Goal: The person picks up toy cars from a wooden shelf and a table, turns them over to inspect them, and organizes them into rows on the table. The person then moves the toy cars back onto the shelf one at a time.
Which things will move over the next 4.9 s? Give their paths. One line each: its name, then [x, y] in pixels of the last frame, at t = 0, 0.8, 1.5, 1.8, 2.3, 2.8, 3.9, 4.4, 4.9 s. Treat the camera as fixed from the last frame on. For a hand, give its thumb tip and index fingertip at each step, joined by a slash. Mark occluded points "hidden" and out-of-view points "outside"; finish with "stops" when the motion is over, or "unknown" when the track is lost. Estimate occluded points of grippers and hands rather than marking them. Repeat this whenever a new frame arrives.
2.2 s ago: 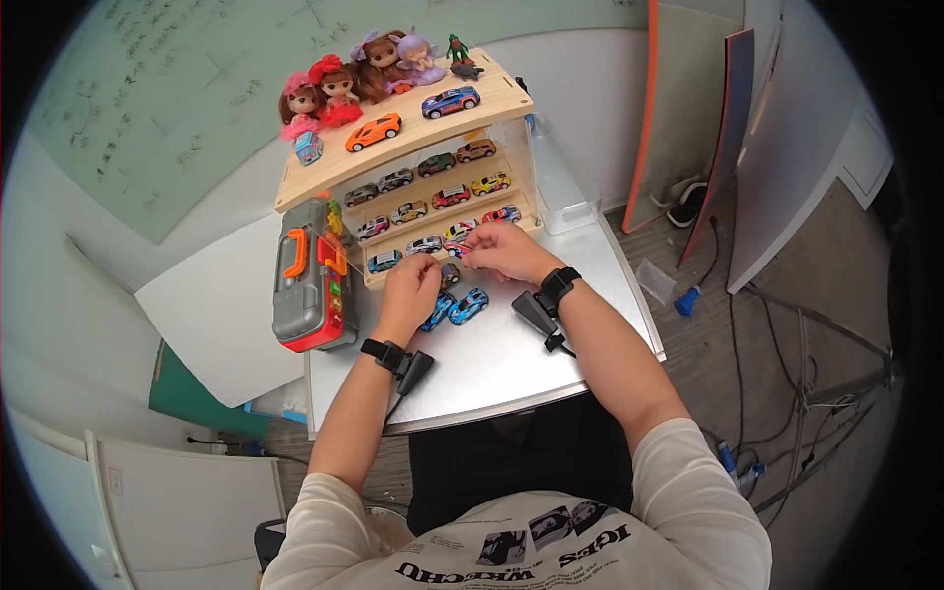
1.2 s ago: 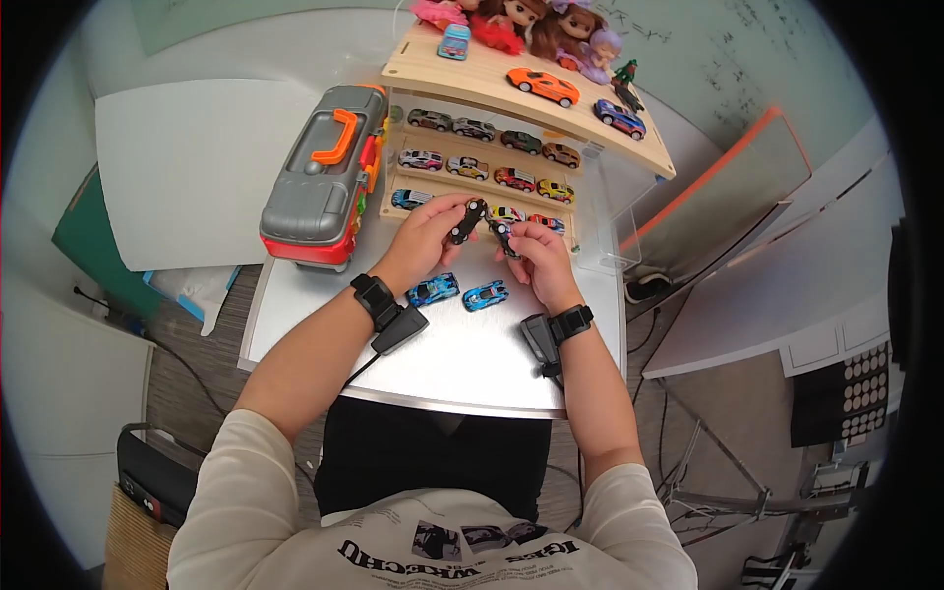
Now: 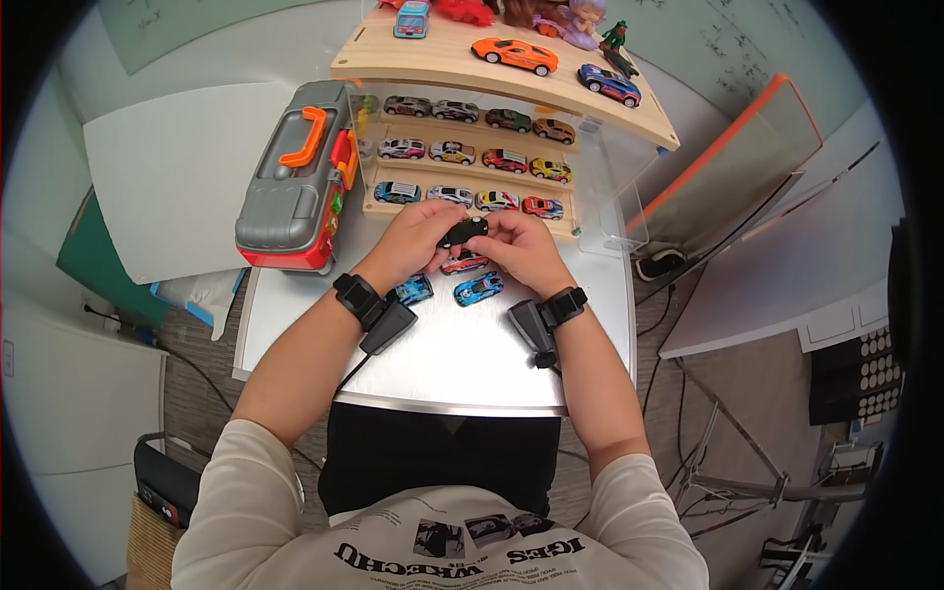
blue and black patterned toy car: [411, 291] [411, 291] [313, 327] [316, 316] [416, 296] [408, 315] [357, 318] [421, 289] [434, 281]
left hand: [458, 208]/[469, 225] [458, 206]/[457, 214] [323, 356]/[311, 319] [321, 349]/[307, 314] [417, 322]/[418, 288] [393, 342]/[390, 298] [360, 336]/[347, 302] [421, 311]/[417, 268] [400, 324]/[389, 282]
right hand: [472, 239]/[474, 234] [480, 235]/[472, 221] [481, 241]/[480, 234] [490, 241]/[487, 233] stops

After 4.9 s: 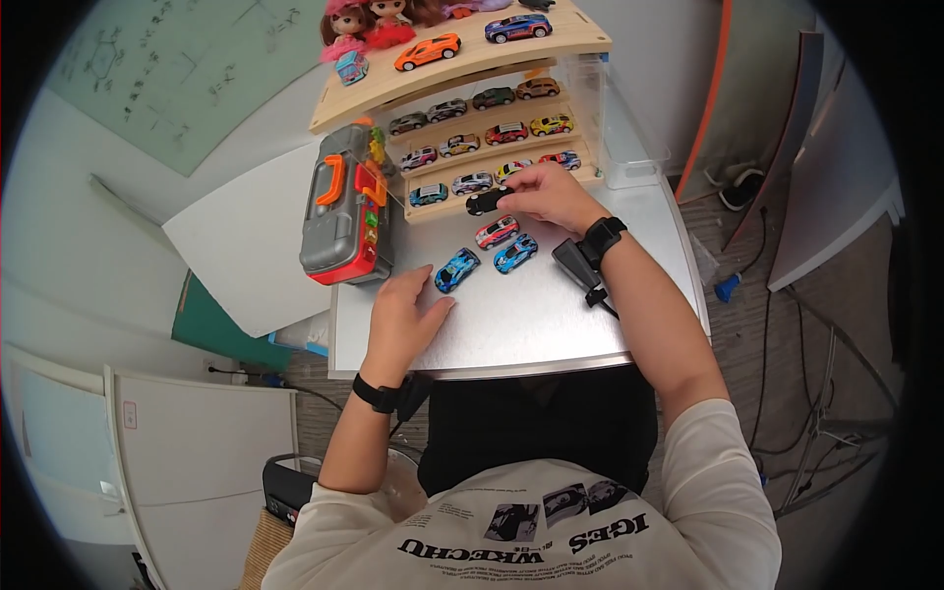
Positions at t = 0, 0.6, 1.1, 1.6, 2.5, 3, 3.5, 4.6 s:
left hand: [447, 302]/[430, 270] [474, 244]/[464, 214] [487, 199]/[491, 195] [488, 198]/[493, 194] [490, 199]/[495, 194] [499, 202]/[496, 204] stops

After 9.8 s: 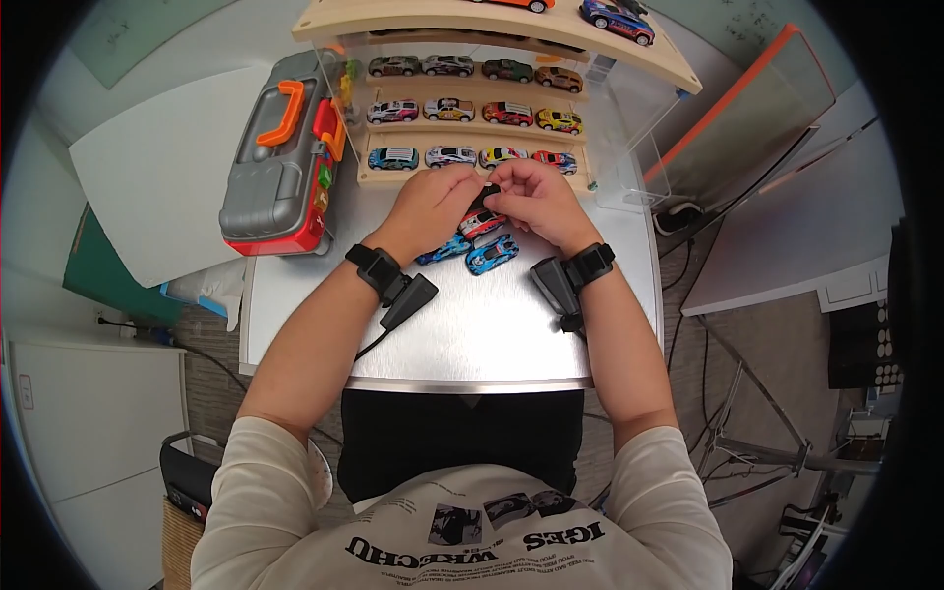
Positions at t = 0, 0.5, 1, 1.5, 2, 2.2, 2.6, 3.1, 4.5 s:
brown camouflage toy car with black underside: [482, 196] [481, 193] [475, 187] [466, 176] [471, 175] [473, 174] [463, 180] [466, 196] [461, 194]
red and white toy car: [481, 223] [481, 223] [481, 219] [492, 196] [491, 188] [494, 187] [496, 187] [510, 202] [508, 197]
left hand: [479, 184]/[476, 192] [472, 178]/[474, 185] [465, 170]/[471, 177] [449, 162]/[458, 171] [458, 164]/[463, 174] [462, 168]/[464, 174] [472, 182]/[467, 179] [473, 207]/[464, 186] [463, 204]/[463, 184]
right hand: [486, 203]/[487, 189] [490, 197]/[491, 183] [488, 232]/[486, 207] [496, 208]/[493, 192] [498, 199]/[496, 187] [501, 199]/[498, 185] [503, 199]/[503, 184] [509, 214]/[506, 190] [511, 203]/[512, 188]

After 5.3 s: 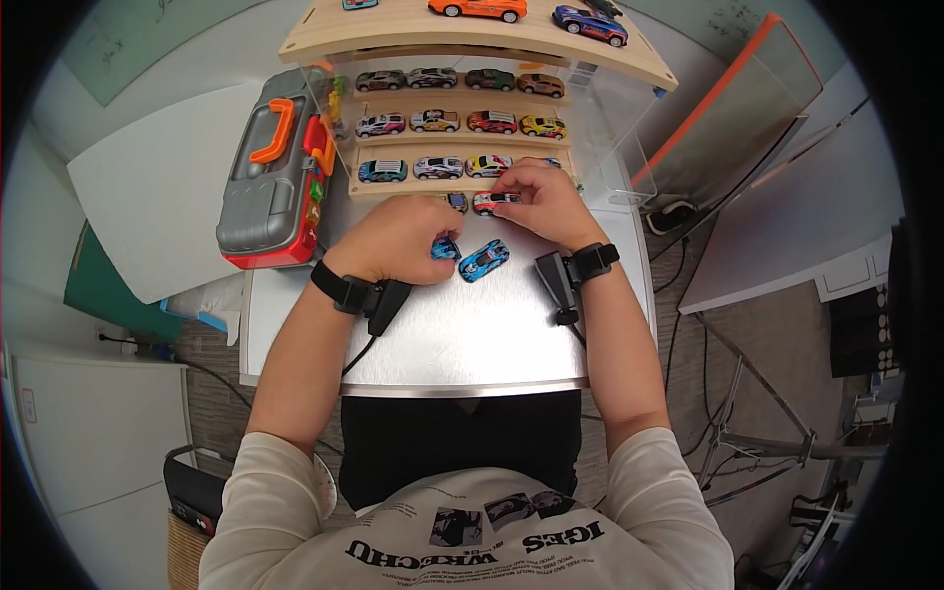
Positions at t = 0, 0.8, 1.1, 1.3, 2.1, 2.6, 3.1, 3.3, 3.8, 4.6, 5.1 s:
blue and black patterned toy car: [443, 248] [416, 204] [418, 203] [414, 206] [414, 206] hidden hidden hidden hidden hidden hidden
left hand: [446, 261]/[445, 237] [414, 209]/[403, 189] [413, 210]/[407, 187] [409, 211]/[406, 188] [407, 211]/[416, 193] [406, 212]/[419, 193] [416, 206]/[420, 190] [416, 208]/[417, 195] [417, 208]/[416, 197] unknown

